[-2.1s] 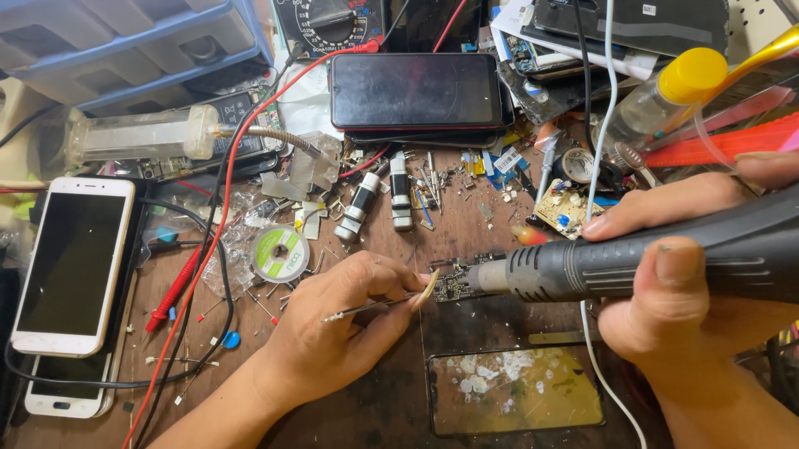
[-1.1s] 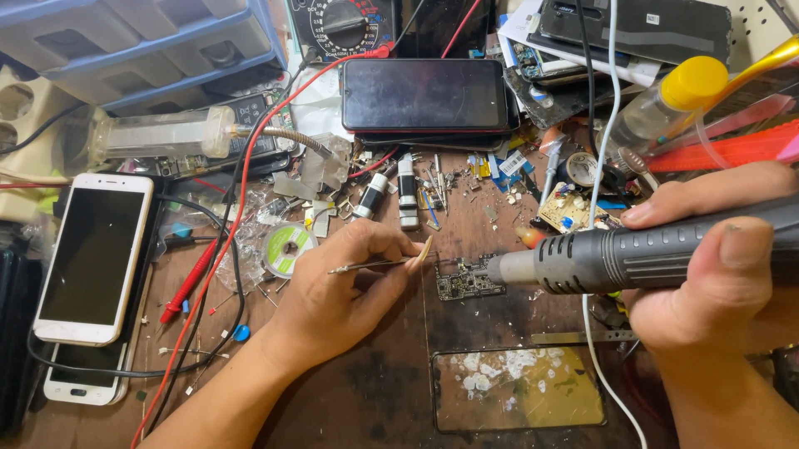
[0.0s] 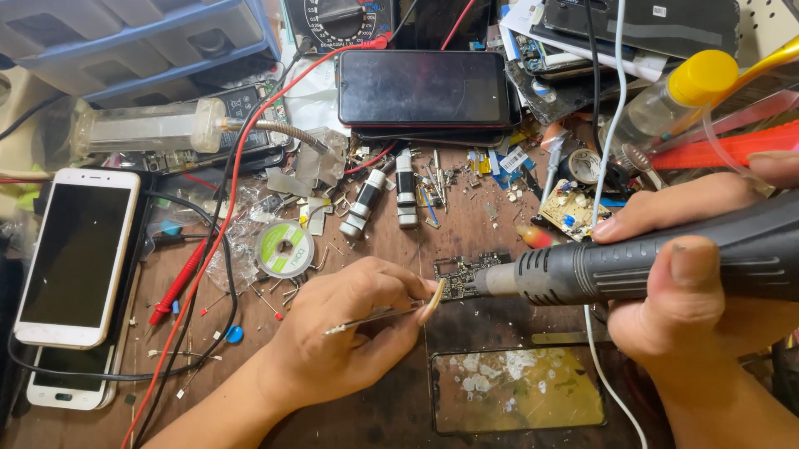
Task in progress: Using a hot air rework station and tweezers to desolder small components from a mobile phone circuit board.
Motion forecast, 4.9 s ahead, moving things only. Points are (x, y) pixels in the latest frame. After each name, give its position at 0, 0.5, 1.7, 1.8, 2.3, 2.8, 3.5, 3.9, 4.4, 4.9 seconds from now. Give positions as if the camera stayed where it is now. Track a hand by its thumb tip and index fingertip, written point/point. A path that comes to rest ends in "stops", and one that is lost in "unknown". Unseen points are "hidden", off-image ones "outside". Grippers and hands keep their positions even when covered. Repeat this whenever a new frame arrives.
metal tweezers: (385, 314) (388, 306) (396, 307) (393, 307) (373, 289) (381, 293) (390, 307) stops
left hand: (425, 311)/(405, 309) (425, 302)/(408, 298) (427, 303)/(411, 299) (422, 303)/(413, 300) (404, 287)/(398, 284) (407, 297)/(394, 279) (419, 310)/(401, 300) (421, 306)/(405, 299) stops
right hand: (684, 239)/(618, 259) (666, 237)/(599, 254) (646, 234)/(602, 259) (643, 228)/(606, 259) (663, 233)/(607, 252) (651, 236)/(605, 252) (651, 231)/(612, 256) (653, 226)/(616, 259) (646, 235)/(601, 249) (655, 231)/(613, 255)

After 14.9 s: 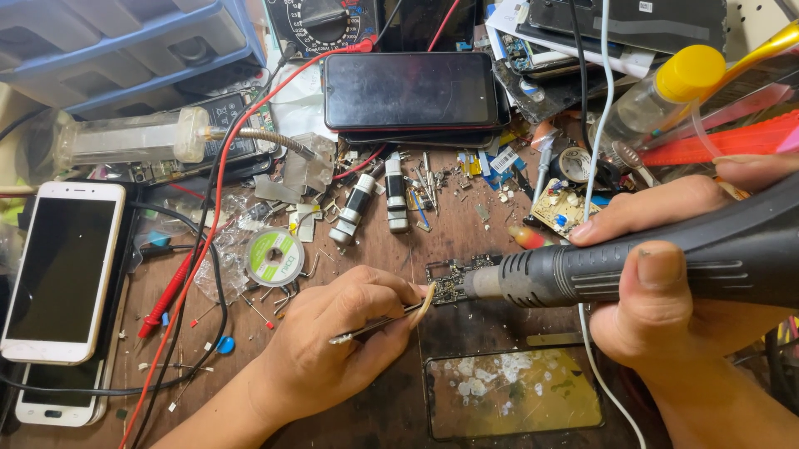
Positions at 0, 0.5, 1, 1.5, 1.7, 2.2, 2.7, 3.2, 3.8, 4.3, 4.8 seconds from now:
metal tweezers: (383, 322) (365, 321) (373, 315) (381, 333) (383, 337) (385, 332) stops
left hand: (415, 316)/(396, 311) (389, 315)/(378, 310) (377, 307)/(385, 308) (405, 332)/(390, 323) (409, 335)/(397, 327) (411, 329)/(400, 324) (413, 328)/(400, 322) stops
right hand: (644, 237)/(593, 254) (640, 255)/(587, 256) (636, 253)/(592, 262) (626, 257)/(583, 255) (629, 254)/(581, 251) (616, 258)/(575, 252) (621, 265)/(574, 249) (627, 253)/(581, 246) (642, 244)/(593, 246) (627, 255)/(581, 255) (629, 253)/(586, 256)

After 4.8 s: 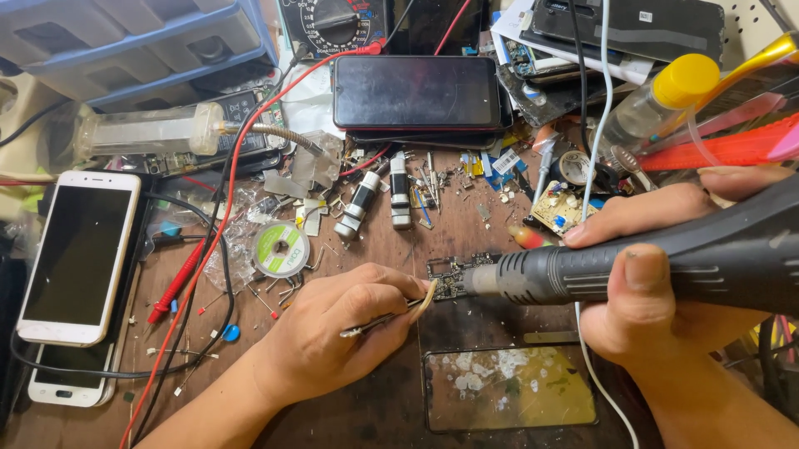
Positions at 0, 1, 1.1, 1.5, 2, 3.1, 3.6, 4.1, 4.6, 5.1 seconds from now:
right hand: (620, 248)/(581, 253) (626, 240)/(588, 252) (610, 263)/(572, 252) (612, 251)/(574, 252) (612, 252)/(578, 257) (620, 243)/(579, 255) (615, 247)/(576, 252) (613, 247)/(576, 257) (620, 248)/(580, 253) (608, 253)/(575, 256)

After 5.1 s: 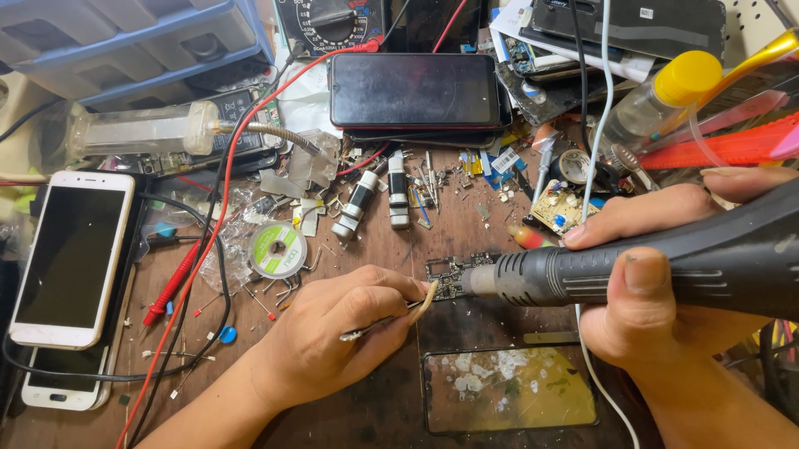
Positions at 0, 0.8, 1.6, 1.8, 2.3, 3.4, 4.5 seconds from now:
black hot air gun: (629, 271) (630, 271) (653, 259) (650, 262) (654, 262) (654, 266) (662, 263)
metal tweezers: (387, 319) (386, 320) (365, 286) (358, 281) (384, 269) (370, 313) (372, 288)
left hand: (413, 318)/(403, 309) (410, 318)/(401, 312) (390, 291)/(370, 280) (388, 281)/(372, 270) (408, 277)/(400, 260) (404, 310)/(387, 298) (397, 289)/(382, 272)
right hand: (610, 254)/(576, 257) (621, 248)/(580, 257) (694, 229)/(629, 250) (692, 231)/(619, 243) (703, 240)/(628, 249) (708, 245)/(626, 249) (705, 230)/(622, 259)

